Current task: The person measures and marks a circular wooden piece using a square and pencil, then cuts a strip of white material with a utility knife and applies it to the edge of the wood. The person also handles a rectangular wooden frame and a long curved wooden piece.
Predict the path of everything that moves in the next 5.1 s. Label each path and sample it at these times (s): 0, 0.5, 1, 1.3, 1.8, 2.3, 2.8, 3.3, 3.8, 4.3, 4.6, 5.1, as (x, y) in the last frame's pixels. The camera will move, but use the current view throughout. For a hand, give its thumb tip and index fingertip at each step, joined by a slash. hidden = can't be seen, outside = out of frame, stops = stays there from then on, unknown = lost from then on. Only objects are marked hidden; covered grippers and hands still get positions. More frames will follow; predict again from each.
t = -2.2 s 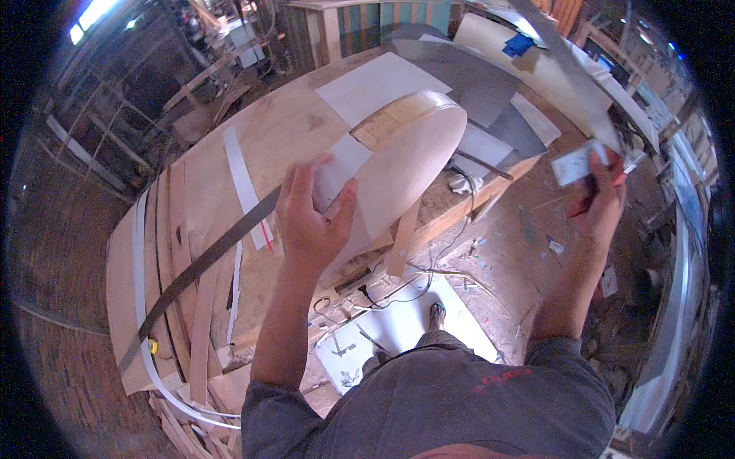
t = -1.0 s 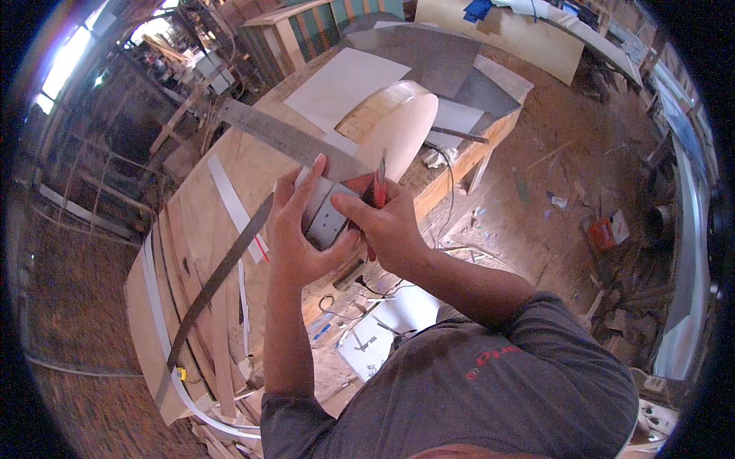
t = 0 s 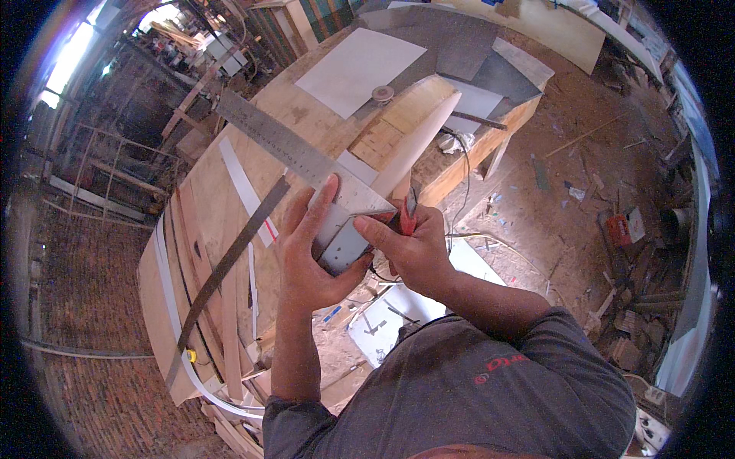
round wooden disc with white edge strip: (385, 155) (400, 158) (403, 162) (403, 161) (408, 159) (408, 163) (402, 162) (389, 165) (389, 165) (390, 162) (377, 169) (375, 163)
metal try square with blue handle: (327, 178) (343, 173) (344, 174) (343, 176) (344, 175) (344, 180) (350, 169) (377, 139) (375, 146) (345, 163) (377, 123) (364, 118)
red utility knife: (408, 218) (423, 220) (429, 224) (428, 225) (432, 224) (431, 222) (432, 224) (446, 190) (446, 194) (420, 206) (452, 167) (442, 158)
left hand: (363, 252)/(333, 177) (377, 255)/(348, 178) (376, 259)/(357, 183) (378, 258)/(358, 187) (383, 258)/(365, 186) (387, 259)/(355, 176) (388, 247)/(354, 174) (397, 233)/(324, 167) (392, 232)/(325, 176) (387, 244)/(321, 181) (373, 223)/(314, 188) (349, 209)/(305, 190)
right hand: (360, 222)/(355, 220) (376, 219)/(373, 225) (384, 222)/(382, 231) (384, 227)/(383, 238) (389, 227)/(387, 239) (388, 224)/(384, 234) (387, 224)/(382, 228) (403, 186)/(403, 197) (400, 191)/(405, 204) (376, 206)/(373, 215) (409, 166)/(411, 183) (401, 156)/(412, 179)

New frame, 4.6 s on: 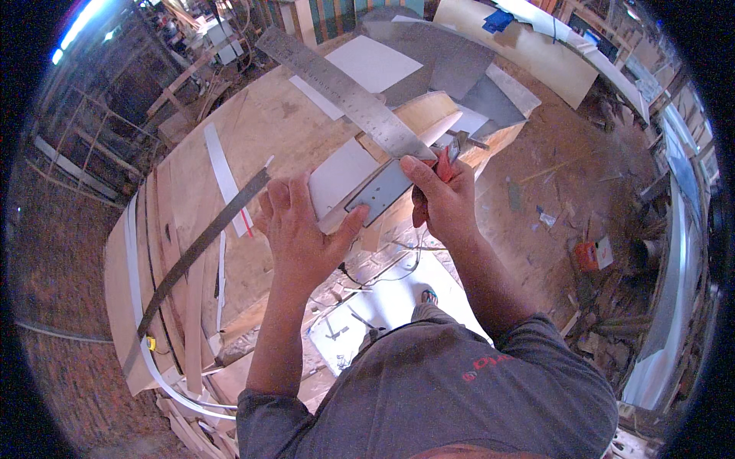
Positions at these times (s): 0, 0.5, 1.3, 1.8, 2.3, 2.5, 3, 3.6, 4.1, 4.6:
round wooden disc with white edge strip: (373, 161) (370, 156) (319, 155) (327, 143) (318, 137) (324, 147) (308, 145) (329, 180) (354, 174) (350, 173)
metal try square with blue handle: (374, 122) (363, 115) (463, 160) (384, 151) (403, 175) stops
red utility knife: (443, 168) (435, 158) (496, 190) (415, 133) (411, 180) (434, 181) (442, 158) (409, 157) (382, 246) (362, 235)
thin wooden veneer strip: (373, 233) (373, 233) (373, 233) (373, 233) (373, 233) (373, 233) (373, 233) (373, 233) (373, 233) (366, 200)
left hand: (362, 213)/(309, 171) (339, 197)/(298, 173) (289, 154)/(263, 142) (324, 126)/(256, 114) (265, 139)/(193, 117) (257, 144)/(226, 79) (224, 158)/(209, 122) (286, 232)/(272, 219) (305, 244)/(291, 218) (300, 234)/(294, 206)
right hand: (405, 161)/(403, 178) (398, 151)/(404, 174) (481, 179)/(480, 180) (400, 141)/(406, 138) (393, 197)/(392, 159) (415, 199)/(422, 159) (415, 176)/(423, 139) (406, 159)/(396, 134) (366, 243)/(376, 237) (346, 220)/(353, 220)

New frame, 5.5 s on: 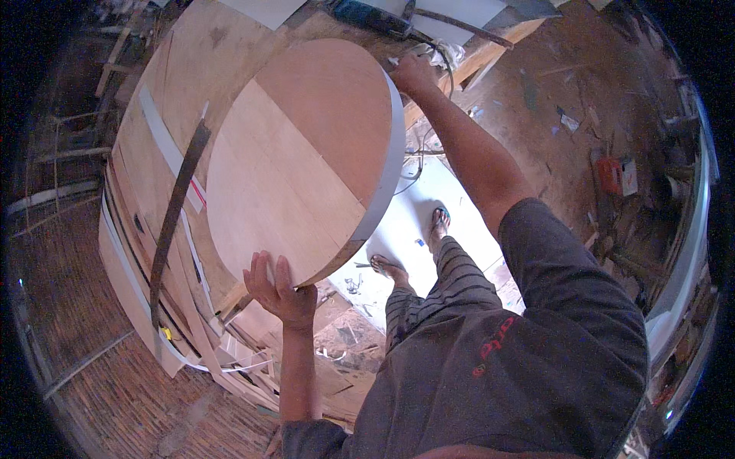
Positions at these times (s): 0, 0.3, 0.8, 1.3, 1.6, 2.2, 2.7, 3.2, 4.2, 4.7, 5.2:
round wooden disc with white edge strip: (303, 161) (310, 160) (300, 142) (298, 153) (298, 153) (327, 143) (352, 182) (352, 182) (282, 132) (272, 99) (272, 99)
metal try square with blue handle: (394, 62) (414, 65) (494, 142) (446, 256) (392, 246) (337, 220) (339, 148) (368, 146) (367, 150) (373, 132) (348, 147)
red utility knife: (417, 87) (444, 60) (538, 186) (471, 257) (420, 247) (396, 145) (410, 118) (383, 136) (381, 150) (391, 132) (366, 144)
left hand: (308, 263)/(281, 258) (321, 264)/(298, 259) (307, 229)/(306, 212) (387, 266)/(356, 215) (383, 261)/(380, 242) (307, 236)/(300, 219) (303, 166)/(292, 146) (344, 156)/(335, 150) (307, 190)/(300, 188) (332, 180)/(299, 178) (328, 161)/(316, 146)
right hand: (377, 69)/(397, 61) (425, 77)/(439, 64) (517, 169)/(530, 159) (456, 252)/(463, 248) (405, 231)/(406, 234) (377, 156)/(373, 131) (384, 132)/(377, 110) (368, 146)/(379, 147) (365, 155)/(380, 157) (375, 137)/(392, 143) (353, 154)/(364, 149)

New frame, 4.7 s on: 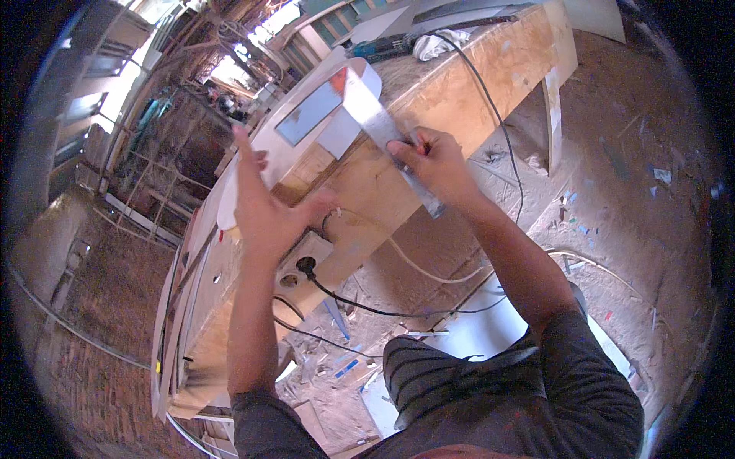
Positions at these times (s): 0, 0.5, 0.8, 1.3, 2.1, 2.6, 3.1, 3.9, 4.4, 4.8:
metal try square with blue handle: (365, 111) (333, 134) (335, 135) (326, 122) (331, 120) (328, 132) (331, 133) (334, 132) (334, 131) (344, 132)
red utility knife: (416, 142) (384, 161) (383, 161) (388, 146) (389, 150) (384, 164) (387, 161) (388, 161) (390, 161) (449, 194)
left hand: (310, 174)/(242, 126) (296, 133)/(287, 118) (295, 133)/(288, 122) (274, 128)/(274, 132) (264, 129)/(270, 125) (284, 137)/(288, 118) (300, 130)/(292, 116) (298, 138)/(289, 109) (322, 165)/(293, 107) (328, 166)/(299, 105)
right hand: (394, 150)/(422, 160) (361, 167)/(385, 174) (360, 169)/(386, 176) (364, 150)/(390, 160) (366, 150)/(393, 161) (360, 168)/(384, 178) (365, 165)/(393, 178) (365, 165)/(397, 177) (364, 163)/(396, 176) (439, 181)/(436, 178)

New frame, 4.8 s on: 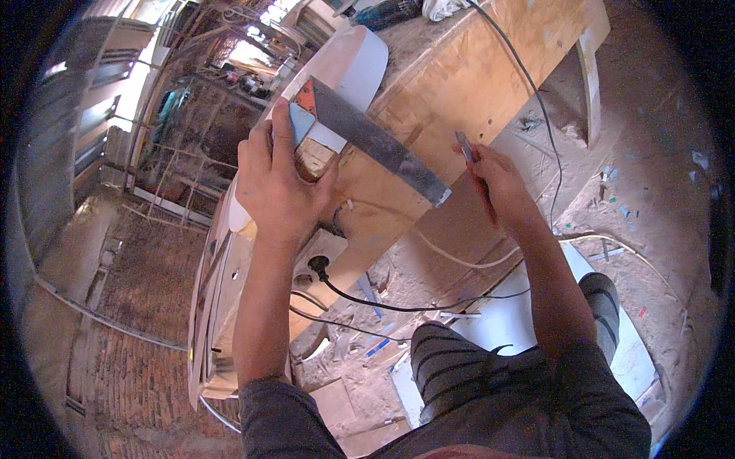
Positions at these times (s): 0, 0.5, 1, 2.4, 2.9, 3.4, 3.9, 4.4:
metal try square with blue handle: (342, 117) (340, 106) (338, 102) (343, 113) (338, 106) stops
red utility knife: (477, 178) (380, 153) (371, 145) (411, 163) (368, 145) (362, 145) (368, 146) (369, 143)
right hand: (464, 163)/(462, 159) (379, 164)/(387, 151) (363, 151)/(380, 146) (404, 175)/(412, 164) (364, 156)/(373, 144) (360, 148)/(373, 144) (360, 151)/(371, 141) (362, 149)/(386, 150)

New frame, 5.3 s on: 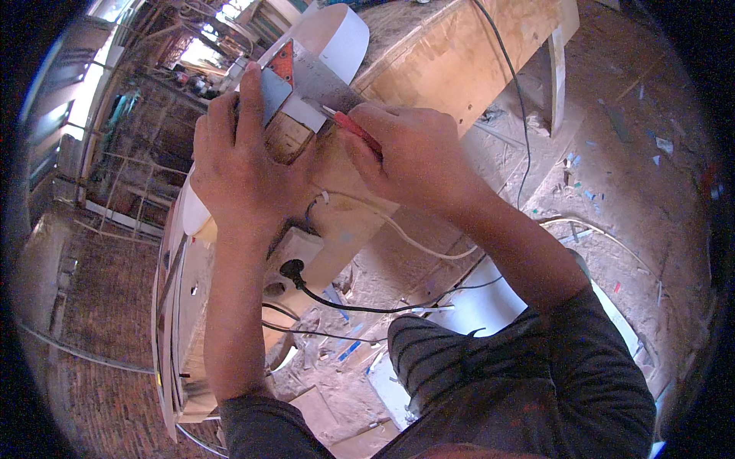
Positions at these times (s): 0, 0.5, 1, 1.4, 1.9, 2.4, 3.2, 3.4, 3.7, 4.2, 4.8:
red utility knife: (354, 129) (344, 124) (338, 118) (360, 135) (401, 151) (343, 123) (339, 117) (360, 134) (381, 162) (342, 120) (335, 113)
left hand: (310, 134)/(259, 57) (302, 136)/(258, 62) (301, 134)/(263, 60) (306, 132)/(270, 58) (304, 132)/(257, 59) (297, 134)/(256, 59) (319, 126)/(263, 55) (321, 124)/(272, 51) (299, 132)/(260, 65) (302, 129)/(257, 61) (315, 128)/(261, 58)
right hand: (348, 136)/(364, 129) (336, 130)/(355, 127) (337, 122)/(362, 127) (349, 141)/(372, 140) (396, 159)/(407, 158) (334, 127)/(356, 122) (333, 126)/(354, 123) (346, 137)/(366, 134) (375, 158)/(397, 160) (336, 129)/(354, 122) (335, 122)/(357, 120)

